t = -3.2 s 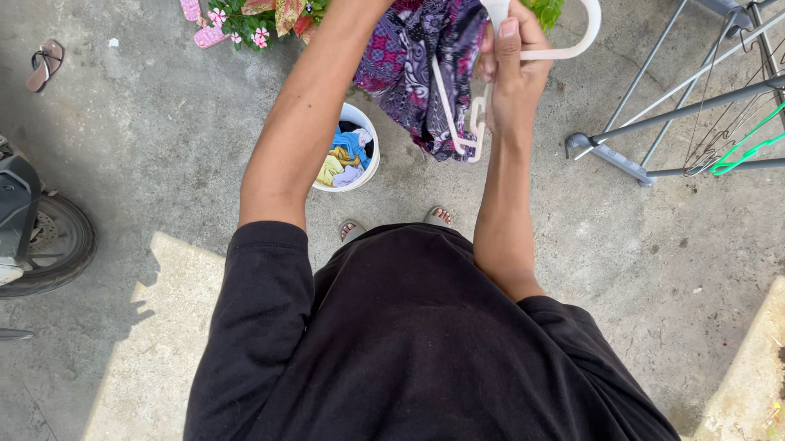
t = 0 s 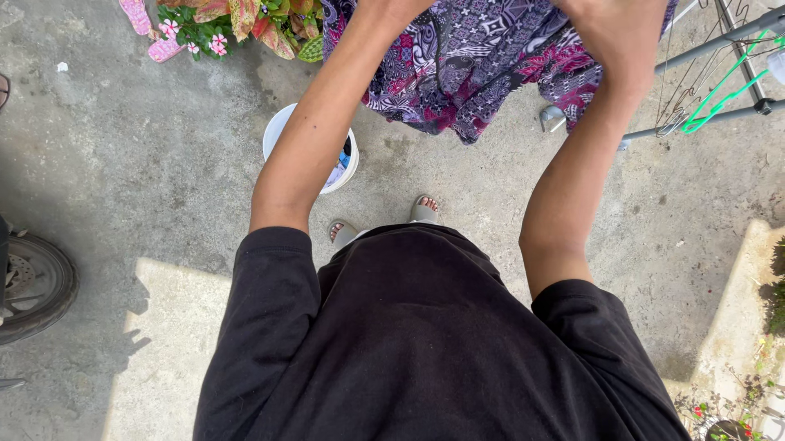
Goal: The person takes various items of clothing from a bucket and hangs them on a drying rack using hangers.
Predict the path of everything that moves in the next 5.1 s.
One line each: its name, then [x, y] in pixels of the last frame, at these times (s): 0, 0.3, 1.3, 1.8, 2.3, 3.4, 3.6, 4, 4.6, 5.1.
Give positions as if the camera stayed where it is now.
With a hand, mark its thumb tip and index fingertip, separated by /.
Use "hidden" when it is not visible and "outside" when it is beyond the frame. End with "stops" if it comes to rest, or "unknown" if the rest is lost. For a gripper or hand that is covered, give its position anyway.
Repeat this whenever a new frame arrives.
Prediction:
purple patterned batik shirt: [485, 55] [490, 62] [493, 71] [441, 83] [438, 89] [455, 95] [466, 98] [459, 94] [446, 103] [426, 97]
white plastic hanger: hidden [540, 4] [565, 32] [490, 19] [483, 5] [489, 25] [492, 14] [485, 31] [468, 45] [463, 39]
left hand: [474, 9]/[456, 15] outside/[410, 4] [421, 4]/outside outside [440, 14]/outside [452, 40]/[431, 31] [465, 67]/[460, 59] [452, 51]/[434, 25] [429, 30]/[440, 16] [425, 9]/outside

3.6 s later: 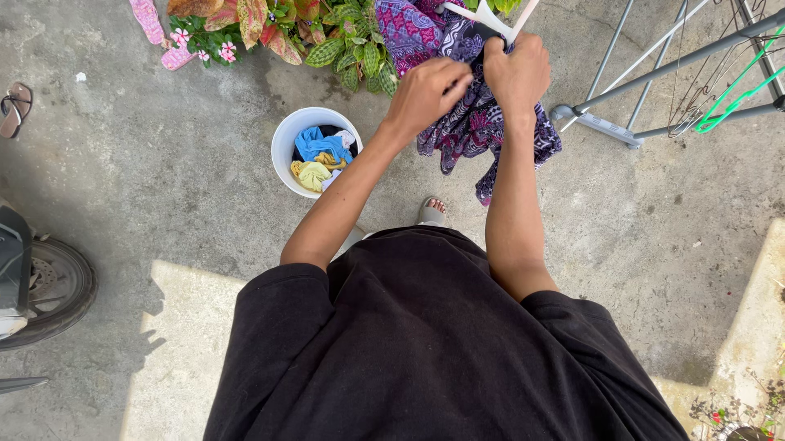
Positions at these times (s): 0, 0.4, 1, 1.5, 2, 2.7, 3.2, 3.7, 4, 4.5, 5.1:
purple patterned batik shirt: [469, 108] [461, 104] [449, 113] [428, 109] [411, 111] [450, 103] [454, 102] [449, 100] [458, 97] [448, 118] [427, 107]
white plastic hanger: [493, 25] [486, 42] [470, 54] [464, 50] [437, 59] [473, 51] [482, 47] [472, 48] [496, 37] [463, 59] [467, 60]
left hand: [467, 78]/[461, 70] [454, 62]/[435, 37] [430, 43]/[441, 28] [425, 23]/[435, 11] [391, 14]/[394, 10] [421, 52]/[420, 43] [425, 66]/[428, 57] [430, 73]/[417, 65] [449, 56]/[441, 49] [424, 40]/[420, 39] [443, 59]/[428, 38]
right hand: [499, 42]/[509, 46] [487, 58]/[494, 56] [465, 81]/[485, 61] [436, 66]/[471, 47] [412, 83]/[434, 51] [474, 62]/[487, 58] [480, 61]/[488, 57] [476, 65]/[480, 63] [495, 55]/[504, 59] [460, 79]/[478, 65] [459, 63]/[455, 67]

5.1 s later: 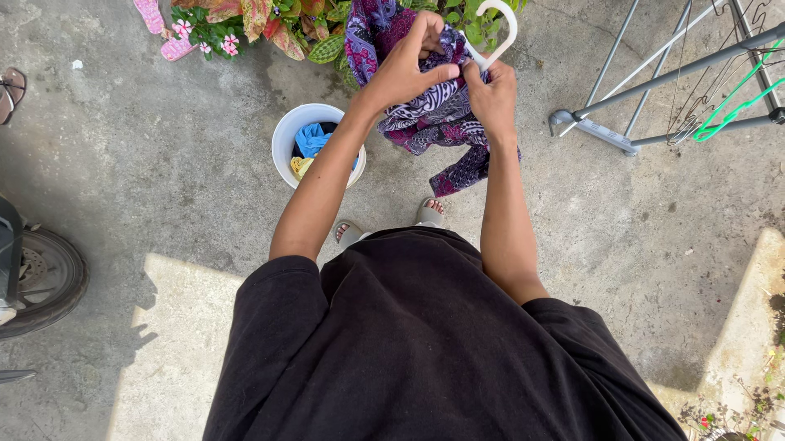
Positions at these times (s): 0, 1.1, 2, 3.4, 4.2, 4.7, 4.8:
purple patterned batik shirt: [435, 104] [451, 102] [446, 113] [438, 109] [453, 119] [440, 107] [440, 111]
white plastic hanger: [477, 58] [483, 40] [467, 59] [461, 55] [475, 59] [479, 67] [482, 65]
left hand: [454, 55]/[440, 34] [419, 69]/[426, 58] [429, 32]/[421, 29] [420, 79]/[420, 53] [451, 40]/[440, 46] [453, 62]/[434, 54] [456, 77]/[436, 55]
right hand: [468, 60]/[464, 64] [484, 56]/[489, 47] [462, 75]/[479, 65] [460, 69]/[463, 60] [474, 77]/[479, 63] [464, 73]/[466, 73] [469, 69]/[467, 75]

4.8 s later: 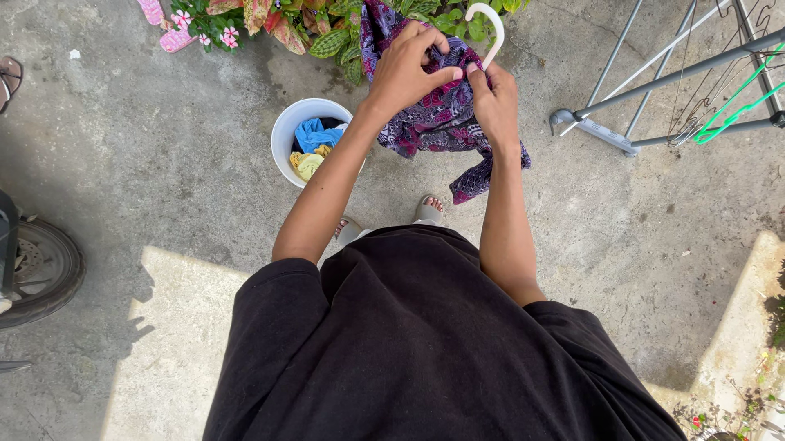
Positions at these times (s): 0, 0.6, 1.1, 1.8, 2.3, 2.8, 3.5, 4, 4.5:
purple patterned batik shirt: [442, 108] [448, 110] [454, 114] [448, 125] [456, 113] [445, 114] [472, 93] [585, 68] [641, 65]
white plastic hanger: [485, 61] [484, 60] [486, 63] [472, 66] [481, 62] [481, 75] [558, 45] [659, 13] [712, 18]
left hand: [458, 73]/[438, 50] [459, 69]/[450, 56] [461, 77]/[449, 58] [450, 69]/[446, 53] [449, 54]/[447, 55] [457, 49]/[446, 48] [391, 60]/[402, 46] outside outside
right hand: [471, 65]/[469, 71] [476, 60]/[475, 56] [479, 62]/[477, 66] [465, 87]/[475, 71] [485, 79]/[488, 67] [461, 90]/[474, 70] [563, 58]/[556, 60] [666, 30]/[668, 18] [732, 58]/[741, 23]

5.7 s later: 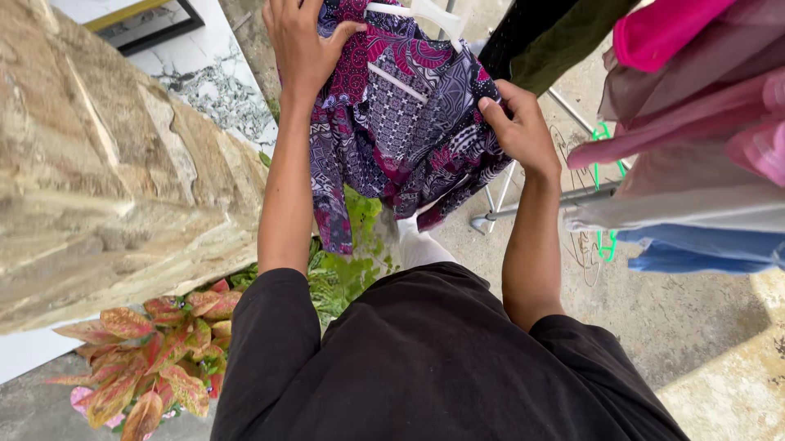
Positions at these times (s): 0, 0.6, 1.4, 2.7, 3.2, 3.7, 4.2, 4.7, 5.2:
purple patterned batik shirt: [399, 123] outside outside outside outside outside stops
white plastic hanger: [427, 25] outside outside outside hidden hidden hidden hidden hidden
left hand: [363, 8]/outside outside outside outside outside outside outside outside outside
right hand: [480, 101]/[478, 103] outside outside outside unknown

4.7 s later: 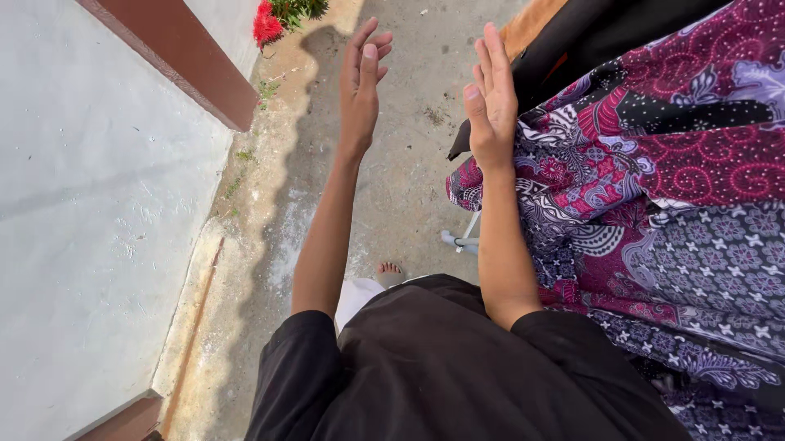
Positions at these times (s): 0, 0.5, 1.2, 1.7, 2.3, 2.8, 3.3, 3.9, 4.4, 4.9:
left hand: [369, 51]/[374, 25] outside outside outside outside outside outside outside outside outside
right hand: [468, 91]/[491, 35] outside outside outside outside outside outside outside outside outside

